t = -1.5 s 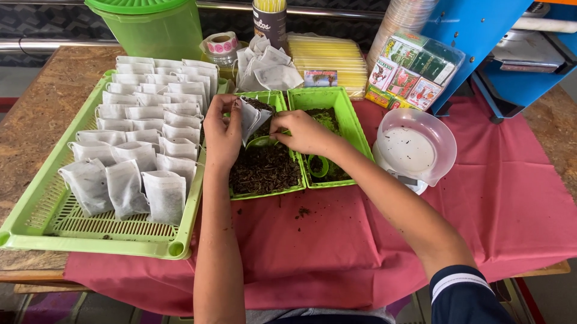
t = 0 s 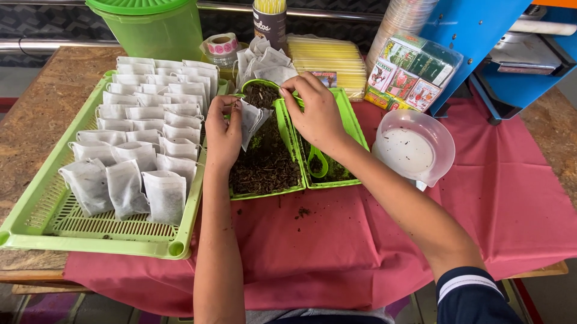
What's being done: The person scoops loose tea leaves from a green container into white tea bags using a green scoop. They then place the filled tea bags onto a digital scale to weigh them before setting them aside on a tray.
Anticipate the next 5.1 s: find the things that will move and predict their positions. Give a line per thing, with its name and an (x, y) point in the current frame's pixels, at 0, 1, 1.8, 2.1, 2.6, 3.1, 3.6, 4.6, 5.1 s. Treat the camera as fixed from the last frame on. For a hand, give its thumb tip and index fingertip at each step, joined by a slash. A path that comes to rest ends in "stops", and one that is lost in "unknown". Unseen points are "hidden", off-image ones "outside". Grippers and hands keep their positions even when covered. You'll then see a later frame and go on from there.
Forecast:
white drawstring tea bag: (252, 120) (252, 120) (251, 119) (246, 115) (247, 115) (245, 113) (245, 112) (239, 111) (240, 110)
green plastic scoop: (263, 91) (264, 137) (271, 115) (265, 126) (263, 136) (259, 131) (271, 147) (266, 120) (256, 139)
left hand: (230, 103)/(238, 102) (231, 102)/(237, 102) (236, 103)/(240, 102) (222, 102)/(227, 99) (223, 100)/(227, 98) (222, 100)/(227, 98) (219, 98)/(225, 97) (213, 100)/(222, 99) (219, 98)/(223, 97)
right hand: (284, 90)/(283, 89) (276, 130)/(275, 127) (281, 112)/(280, 111) (279, 123)/(273, 127) (280, 143)/(278, 132) (283, 126)/(273, 118) (284, 135)/(298, 139) (287, 104)/(291, 111) (269, 141)/(272, 142)

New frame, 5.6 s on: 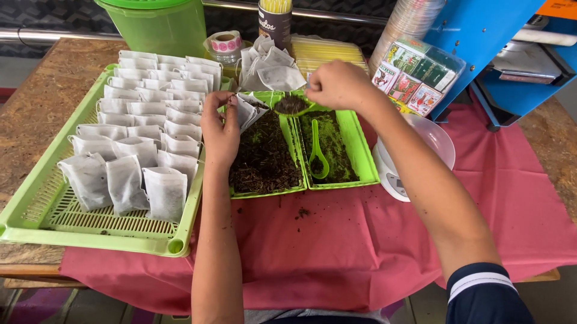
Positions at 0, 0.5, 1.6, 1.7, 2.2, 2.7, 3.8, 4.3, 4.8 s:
green plastic scoop: (293, 104) (264, 83) (272, 76) (275, 92) (261, 140) (261, 140) (265, 129) (268, 145) (283, 136)
right hand: (310, 91)/(324, 102) (278, 67)/(291, 75) (288, 69)/(293, 69) (290, 86)/(297, 91) (272, 111)/(270, 106) (272, 102)/(273, 103) (280, 120)/(279, 119) (285, 144)/(282, 142) (299, 130)/(293, 132)

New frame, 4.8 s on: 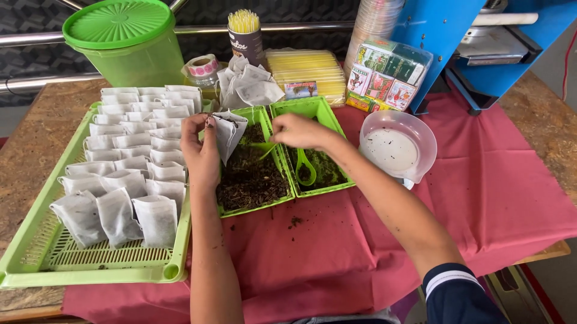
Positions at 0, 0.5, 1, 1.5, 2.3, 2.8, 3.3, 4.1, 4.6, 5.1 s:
white drawstring tea bag: (228, 133) (231, 137) (227, 138) (228, 134) (237, 131) (237, 137) (245, 143) (251, 142) (250, 128) (253, 137)
green plastic scoop: (265, 148) (245, 102) (236, 108) (254, 131) (252, 157) stops
left hand: (207, 119)/(209, 120) (210, 120)/(212, 121) (208, 120)/(211, 122) (208, 120)/(211, 122) (218, 123)/(221, 125) (214, 124)/(216, 126) (225, 127)/(228, 128) (227, 125)/(230, 123) (252, 141)/(242, 122) (253, 144)/(249, 131)
right hand: (280, 140)/(275, 143) (271, 97)/(274, 101) (264, 105)/(268, 105) (273, 125)/(274, 127) (242, 145)/(251, 139) (263, 138)/(264, 140) (259, 138)/(260, 134) (265, 131)/(267, 130) (261, 133)/(269, 115) (255, 147)/(258, 134)

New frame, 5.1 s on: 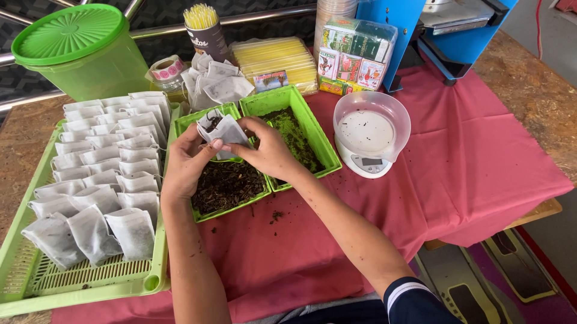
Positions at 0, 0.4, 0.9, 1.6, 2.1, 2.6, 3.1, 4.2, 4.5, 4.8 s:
white drawstring tea bag: (224, 134) (217, 138) (222, 118) (233, 125) (228, 121) (234, 128) (241, 120) (204, 116) stops
left hand: (225, 141)/(219, 128) (215, 130)/(207, 125) (225, 132)/(217, 126) (178, 122)/(175, 106) (220, 135)/(192, 104) (204, 130)/(183, 103) (214, 131)/(211, 128) (190, 124)/(180, 150) (190, 125)/(184, 149) (189, 125)/(186, 146)
right hand: (227, 144)/(229, 130) (218, 153)/(225, 143) (234, 133)/(239, 117) (240, 122)/(248, 107) (237, 124)/(246, 115) (227, 143)/(229, 132) (234, 133)/(236, 125) (379, 183)/(381, 170) (379, 186)/(377, 168) (375, 190)/(379, 169)

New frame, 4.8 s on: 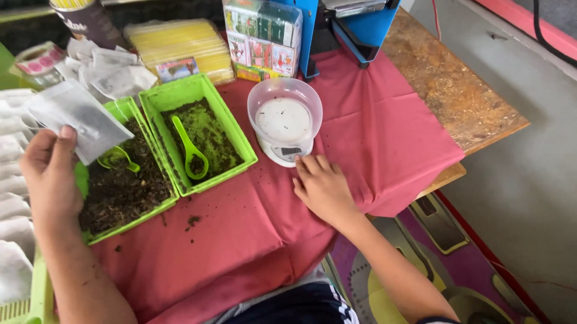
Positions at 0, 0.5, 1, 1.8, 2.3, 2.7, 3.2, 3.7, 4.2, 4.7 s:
white drawstring tea bag: (79, 121) (74, 119) (96, 91) (272, 86) (272, 86) (272, 86) (272, 86) (272, 86) (272, 86) (275, 65)
left hand: (67, 129)/(66, 155) (64, 129)/(60, 157) (88, 108)/(83, 118) (258, 79)/(243, 68) (238, 80)/(235, 79) (240, 84)/(237, 83) (244, 82)/(237, 89) (243, 81)/(239, 84) (255, 72)/(254, 76) (258, 53)/(258, 55)
right hand: (297, 180)/(299, 158) (304, 174)/(301, 161) (305, 172)/(302, 161) (302, 172)/(299, 166) (302, 172)/(300, 167) (303, 172)/(300, 166) (300, 172)/(298, 168) (301, 172)/(299, 170) (302, 173)/(300, 170) (307, 172)/(309, 177)

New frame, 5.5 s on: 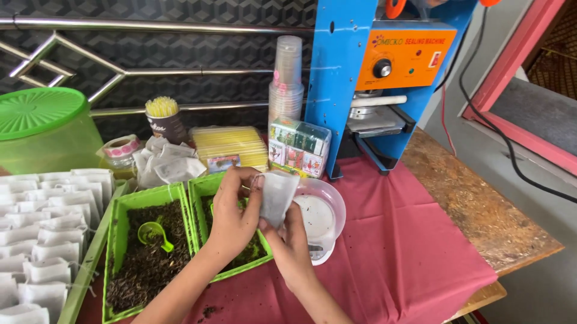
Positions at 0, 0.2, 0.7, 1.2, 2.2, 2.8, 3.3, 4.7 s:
white drawstring tea bag: (276, 197) (251, 191) (235, 176) (216, 179) (221, 181) (211, 188) (208, 194) (212, 195)
left hand: (255, 187)/(259, 181) (226, 180)/(227, 174) (223, 198)/(221, 216) (206, 204)/(207, 222) (209, 208)/(211, 214) (216, 211)/(207, 206) (208, 209)/(204, 211) (210, 202)/(205, 204)
right hand: (262, 220)/(270, 201) (241, 210)/(247, 205) (239, 192)/(239, 187) (245, 184)/(237, 193) (233, 199)/(231, 207) (228, 202)/(223, 209) (220, 204)/(219, 215) (223, 199)/(218, 198)

